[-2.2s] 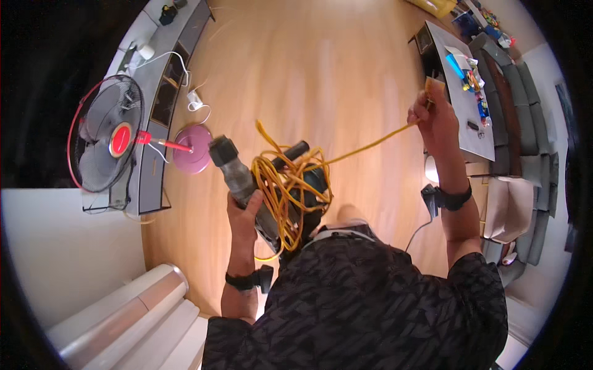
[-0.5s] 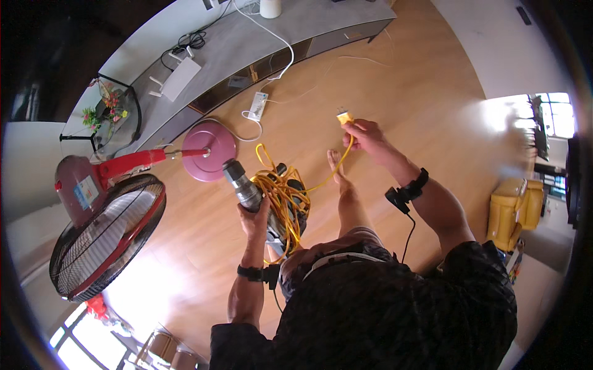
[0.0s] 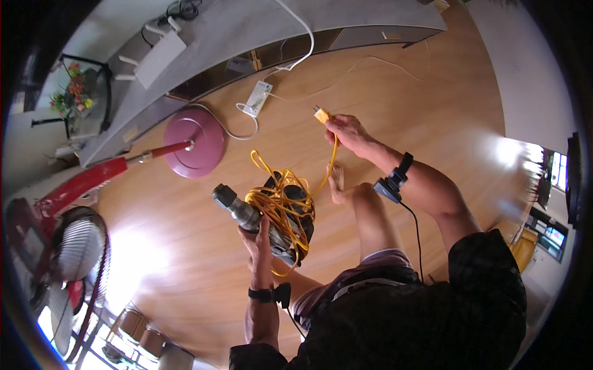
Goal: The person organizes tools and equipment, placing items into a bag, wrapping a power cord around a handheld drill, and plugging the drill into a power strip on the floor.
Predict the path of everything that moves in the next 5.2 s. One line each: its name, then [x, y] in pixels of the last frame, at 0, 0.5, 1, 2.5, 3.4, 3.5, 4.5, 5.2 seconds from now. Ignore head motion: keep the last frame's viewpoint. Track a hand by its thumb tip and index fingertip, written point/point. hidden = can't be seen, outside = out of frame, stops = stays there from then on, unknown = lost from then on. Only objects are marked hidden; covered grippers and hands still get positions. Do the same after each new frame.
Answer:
yellow power cord plug: [322, 116] [298, 124] [287, 120] [273, 115] hidden hidden [266, 120] [266, 120]
left hand: [263, 215]/[250, 216] [268, 219]/[255, 219] [270, 225]/[255, 232] [266, 212]/[251, 227] [267, 209]/[254, 223] [267, 208]/[255, 223] [271, 216]/[245, 234] [261, 222]/[251, 234]
right hand: [325, 121]/[328, 131] [297, 123]/[304, 131] [286, 116]/[290, 123] [270, 111]/[274, 115] [267, 119]/[269, 123] [267, 119]/[269, 123] [291, 110]/[280, 104] [321, 179]/[319, 179]

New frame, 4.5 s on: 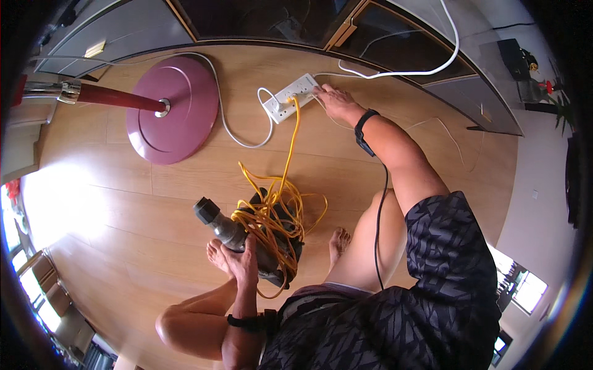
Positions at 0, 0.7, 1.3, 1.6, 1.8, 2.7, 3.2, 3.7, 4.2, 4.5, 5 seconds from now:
grey power drill with yellow cord: [259, 242] [262, 241] [266, 238] [262, 235] [262, 232] [263, 232] [276, 250] [285, 218] [290, 227] [282, 222] [280, 217]
left hand: [254, 235]/[221, 237] [242, 230]/[228, 233] [239, 226]/[238, 223] [241, 225]/[233, 226] [242, 225]/[232, 227] [242, 224]/[233, 228] [220, 237]/[235, 230] [267, 215]/[250, 197] [267, 217]/[252, 196] [245, 209]/[242, 193] [238, 205]/[239, 191]
right hand: [326, 102]/[315, 89] [326, 216]/[325, 213] [309, 261]/[291, 255] [295, 262]/[283, 258] [294, 263]/[283, 260] [297, 260]/[286, 258] [317, 273]/[307, 264] [338, 267]/[335, 263] [345, 278]/[339, 264] [336, 281]/[326, 266] [332, 275]/[324, 263]

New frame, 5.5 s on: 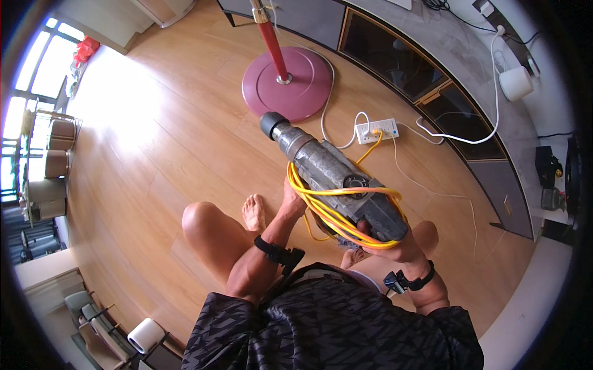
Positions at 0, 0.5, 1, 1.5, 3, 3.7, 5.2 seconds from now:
left hand: [298, 164]/[308, 157] [299, 162]/[306, 155] [300, 166]/[302, 157] [297, 166]/[300, 157] [301, 170]/[309, 164] stops
right hand: [364, 248]/[360, 229] [365, 250]/[362, 219] [366, 241]/[363, 208] [367, 242]/[361, 200] [368, 241]/[363, 208] [367, 242]/[362, 206] [363, 243]/[366, 223]

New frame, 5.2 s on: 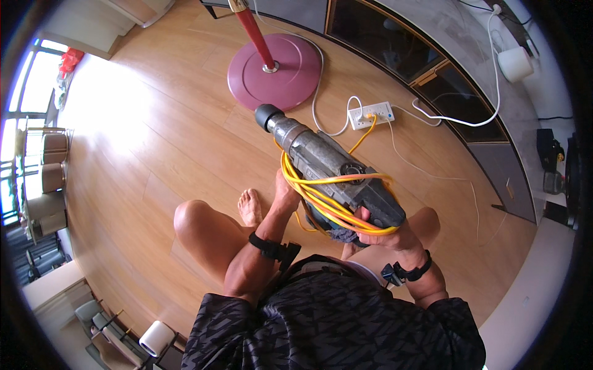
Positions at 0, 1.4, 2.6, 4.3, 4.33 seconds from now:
grey power drill with yellow cord: [333, 170] [331, 170] [312, 177] [275, 225] [273, 223]
left hand: [299, 164]/[302, 154] [298, 163]/[298, 151] [286, 188]/[278, 174] [272, 224]/[259, 212] [274, 217]/[261, 205]
right hand: [362, 239]/[364, 217] [363, 236]/[362, 211] [350, 248]/[342, 214] [388, 129]/[387, 121] [388, 128]/[388, 121]

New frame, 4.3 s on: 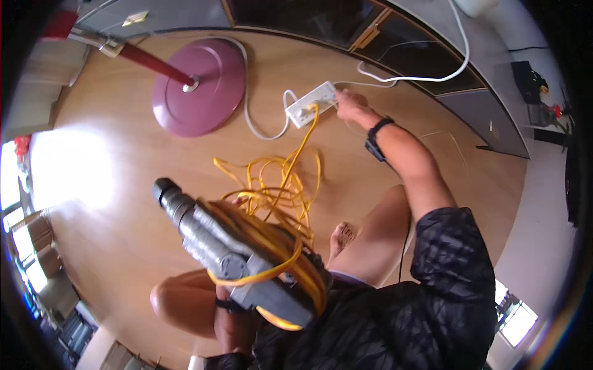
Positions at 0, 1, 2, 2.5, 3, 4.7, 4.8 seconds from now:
grey power drill with yellow cord: [243, 257] [269, 235] [275, 202] stops
yellow power cord plug: [313, 106] [313, 106] [313, 106] [313, 106] [312, 99] [295, 106] [295, 106]
white power strip: [312, 104] [315, 104] [315, 104] [315, 104] [312, 104] [297, 189] [297, 189]
left hand: [240, 252]/[225, 241] [227, 214]/[229, 200] [252, 198]/[245, 194] [249, 195]/[246, 189] [248, 198]/[244, 194] [236, 192]/[232, 188] [240, 191]/[234, 187]
right hand: [340, 107]/[339, 98] [294, 279]/[279, 238] [280, 213]/[278, 208] [330, 124]/[329, 125] [313, 105]/[312, 106] [273, 201]/[270, 189] [274, 200]/[271, 188]

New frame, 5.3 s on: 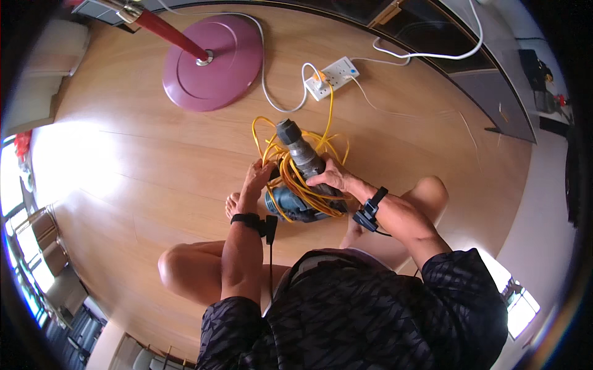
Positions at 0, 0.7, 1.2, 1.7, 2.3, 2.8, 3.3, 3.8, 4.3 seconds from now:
grey power drill with yellow cord: [308, 176] [412, 254] [329, 257] [294, 244] [326, 234] [372, 291] outside outside outside
left hand: [276, 163]/[276, 163] [358, 244]/[354, 222] [277, 242]/[282, 231] [262, 233]/[262, 227] [292, 209]/[290, 203] [313, 261]/[309, 252] outside/[243, 350] [150, 362]/[145, 345] [108, 361]/[102, 345]
right hand: [311, 182]/[312, 163] [413, 282]/[424, 227] [340, 289]/[366, 249] [303, 270]/[324, 237] [328, 257]/[357, 216] [378, 325]/[416, 262] outside unknown

